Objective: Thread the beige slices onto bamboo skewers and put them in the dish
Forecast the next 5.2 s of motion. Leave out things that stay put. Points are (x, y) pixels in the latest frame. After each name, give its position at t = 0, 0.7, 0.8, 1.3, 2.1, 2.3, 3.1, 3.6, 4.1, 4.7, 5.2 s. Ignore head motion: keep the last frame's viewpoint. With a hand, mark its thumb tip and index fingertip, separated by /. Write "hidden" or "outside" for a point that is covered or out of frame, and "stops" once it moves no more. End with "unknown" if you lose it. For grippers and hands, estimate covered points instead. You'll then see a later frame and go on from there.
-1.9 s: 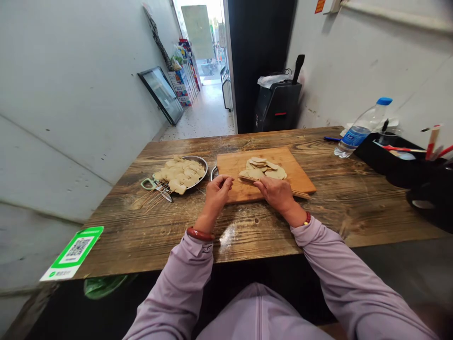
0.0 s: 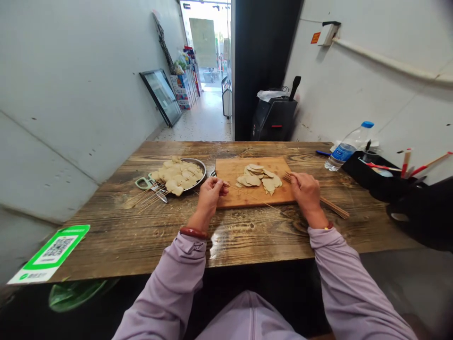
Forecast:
single bamboo skewer: (248, 195) (238, 183) (252, 174) (276, 176) (270, 177) (262, 189) (257, 205) (258, 205) (257, 205) (255, 201) (256, 201)
round beige slice: hidden hidden hidden (244, 176) (240, 172) (236, 170) (230, 174) stops
left hand: (226, 178)/(221, 184) (222, 176)/(218, 180) (222, 176)/(219, 179) (246, 178)/(246, 174) (246, 172)/(238, 173) (239, 171)/(231, 170) (231, 177)/(226, 176) (230, 177)/(227, 176) (231, 177)/(228, 176) (234, 177)/(229, 177) (235, 178)/(231, 177)
right hand: (292, 177)/(289, 175) (248, 184)/(244, 183) (255, 177)/(250, 177) (275, 165)/(268, 167) (266, 172)/(260, 175) (256, 182)/(248, 180) (247, 197)/(239, 191) stops

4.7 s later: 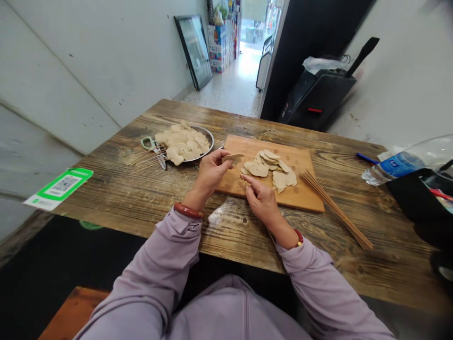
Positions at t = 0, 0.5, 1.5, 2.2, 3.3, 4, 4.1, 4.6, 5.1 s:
single bamboo skewer: (255, 195) (257, 194) (257, 202) (256, 205) (259, 205) stops
round beige slice: (233, 157) (234, 157) (239, 163) (236, 165) (241, 165) stops
left hand: (237, 161)/(232, 159) (238, 162)/(234, 160) (238, 163)/(233, 162) (236, 164)/(232, 167) (240, 164)/(238, 164) (239, 164)/(240, 166) (239, 164)/(240, 165) (238, 164)/(241, 167) (237, 165)/(237, 169)

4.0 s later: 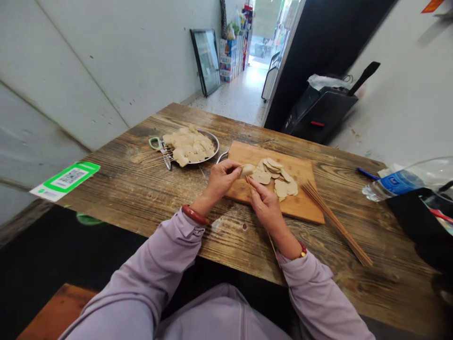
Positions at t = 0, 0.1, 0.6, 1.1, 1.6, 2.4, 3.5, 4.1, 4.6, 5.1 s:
single bamboo skewer: (260, 210) (261, 209) (261, 209) (260, 208) (262, 211) (251, 197) (268, 180) (281, 178) (279, 178) (277, 176)
round beige slice: (247, 171) (247, 170) (248, 170) (248, 170) (251, 172) (236, 164) (266, 168) (283, 161) (280, 161) (277, 161)
left hand: (243, 170)/(244, 172) (243, 169)/(244, 171) (242, 170)/(245, 173) (242, 170)/(241, 174) (249, 166)/(249, 171) (239, 159)/(236, 164) (249, 164)/(249, 166) (253, 175)/(253, 175) (254, 175)/(254, 175) (254, 175)/(251, 169)
right hand: (250, 191)/(244, 176) (251, 190)/(243, 176) (251, 189)/(244, 178) (250, 188)/(244, 184) (252, 184)/(249, 186) (246, 192)/(242, 195) (267, 178)/(263, 181) (281, 170)/(275, 173) (278, 171)/(272, 174) (276, 171)/(269, 173)

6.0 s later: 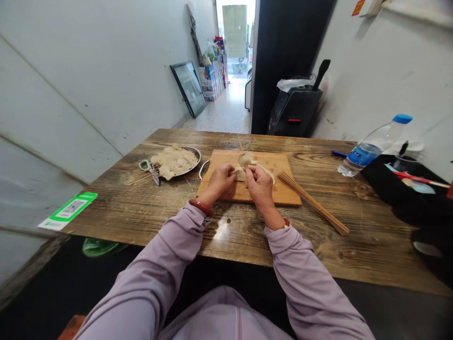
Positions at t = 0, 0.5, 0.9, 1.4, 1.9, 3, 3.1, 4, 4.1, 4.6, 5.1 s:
single bamboo skewer: (249, 174) (248, 176) (235, 191) (229, 200) (230, 199) (230, 198) stops
round beige slice: (246, 160) (242, 163) (223, 176) (219, 186) (220, 186) stops
round beige slice: (236, 173) (222, 167) (212, 165) (204, 162) (202, 161) (202, 161) (203, 161) (208, 162) stops
left hand: (234, 175)/(233, 177) (221, 166)/(219, 164) (211, 165)/(206, 164) (204, 163)/(199, 161) (202, 161)/(198, 160) (206, 165)/(202, 160) (206, 165)/(203, 161) (208, 166)/(204, 163) (207, 164)/(204, 164) (205, 162)/(203, 167) (205, 163)/(202, 168)
right hand: (247, 169)/(243, 172) (243, 171)/(240, 175) (226, 184)/(225, 189) (223, 193)/(222, 199) (224, 194)/(223, 198) (225, 193)/(224, 197) (225, 193)/(224, 198) (226, 192)/(224, 194) stops

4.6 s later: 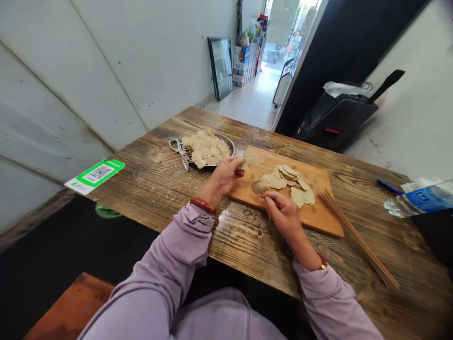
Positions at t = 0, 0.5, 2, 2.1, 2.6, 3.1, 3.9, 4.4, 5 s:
left hand: (248, 159)/(244, 162) (249, 160)/(242, 164) (246, 160)/(239, 162) (246, 160)/(238, 163) (251, 162)/(246, 166) (251, 162)/(250, 163) stops

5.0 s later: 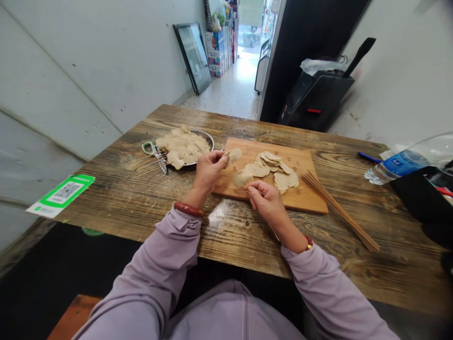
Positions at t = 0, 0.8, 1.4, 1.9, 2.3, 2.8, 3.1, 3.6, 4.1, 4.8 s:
single bamboo skewer: (253, 195) (253, 194) (251, 196) (251, 196) (251, 195) (252, 195) (252, 195) (258, 205) (257, 201) (251, 189)
round beige slice: (241, 179) (241, 178) (237, 179) (238, 180) (238, 179) (239, 179) (240, 177) (247, 184) (242, 179) (240, 165)
round beige slice: (234, 155) (236, 157) (231, 158) (233, 160) (238, 163) (239, 164) (239, 162) (249, 170) (243, 165) (236, 153)
left hand: (232, 156)/(230, 158) (232, 152)/(232, 157) (232, 152)/(230, 159) (237, 157)/(231, 163) (242, 160)/(237, 166) (242, 160)/(238, 166) (242, 160)/(241, 163) (250, 168)/(245, 173) (245, 163)/(241, 167) (229, 149)/(236, 154)
right hand: (246, 187)/(244, 191) (245, 186)/(244, 190) (245, 189)/(243, 193) (246, 190)/(244, 196) (247, 189)/(245, 195) (247, 189)/(245, 195) (248, 188)/(246, 192) (252, 183)/(252, 178) (256, 179)/(254, 175) (249, 185)/(244, 188)

